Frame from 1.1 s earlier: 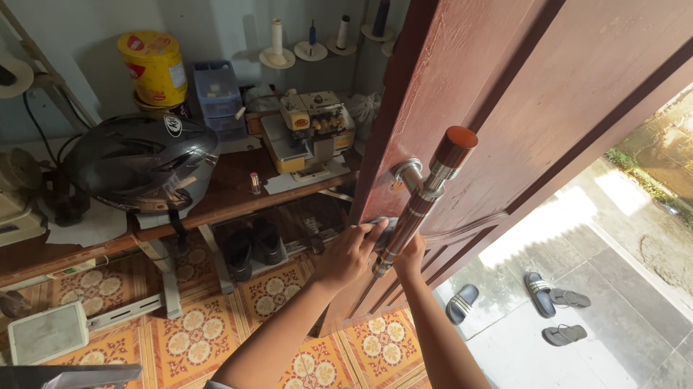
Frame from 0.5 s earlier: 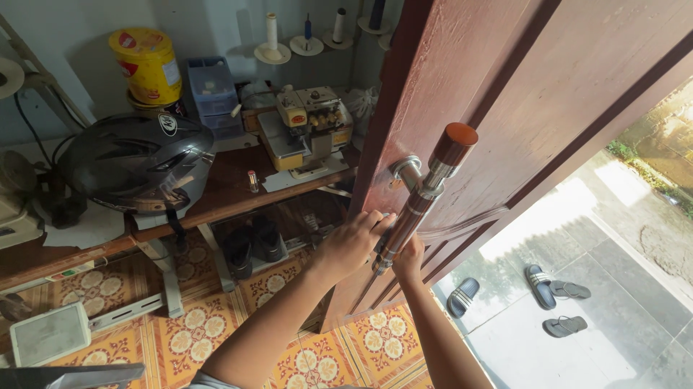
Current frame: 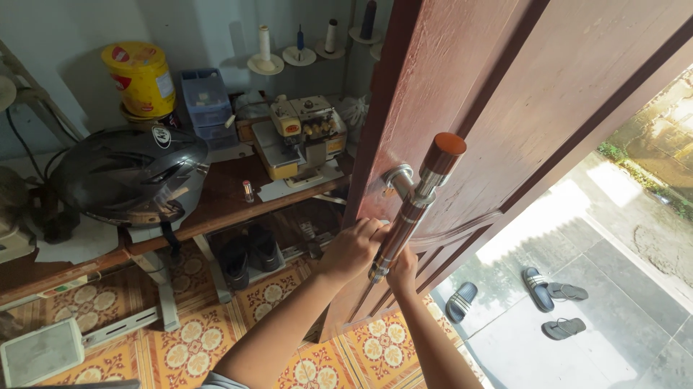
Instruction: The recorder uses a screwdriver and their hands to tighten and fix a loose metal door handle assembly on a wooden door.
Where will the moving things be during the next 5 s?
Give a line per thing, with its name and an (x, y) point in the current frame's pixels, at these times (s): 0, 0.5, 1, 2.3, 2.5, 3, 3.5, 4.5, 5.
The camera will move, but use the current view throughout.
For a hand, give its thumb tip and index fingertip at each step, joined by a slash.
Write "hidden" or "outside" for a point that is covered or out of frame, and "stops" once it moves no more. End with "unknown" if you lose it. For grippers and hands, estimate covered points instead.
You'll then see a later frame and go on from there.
left hand: (380, 240)/(389, 224) (387, 244)/(385, 238) (381, 237)/(380, 235) (376, 243)/(374, 239) (375, 243)/(373, 235) (358, 252)/(380, 233) (365, 256)/(380, 236) (373, 257)/(387, 231) (373, 259)/(388, 229)
right hand: (389, 246)/(390, 241) (388, 257)/(386, 253) (383, 255)/(386, 251) (396, 258)/(387, 235) stops

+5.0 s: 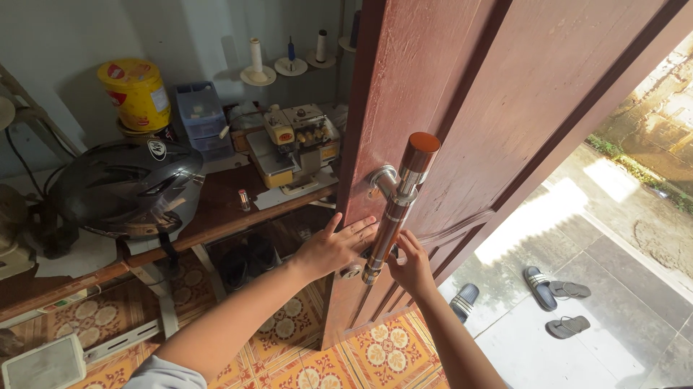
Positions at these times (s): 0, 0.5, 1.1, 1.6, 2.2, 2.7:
left hand: (366, 258)/(379, 228) (366, 240)/(380, 226) (368, 232)/(385, 226) (360, 261)/(364, 237) (358, 254)/(360, 235) (352, 251)/(368, 228)

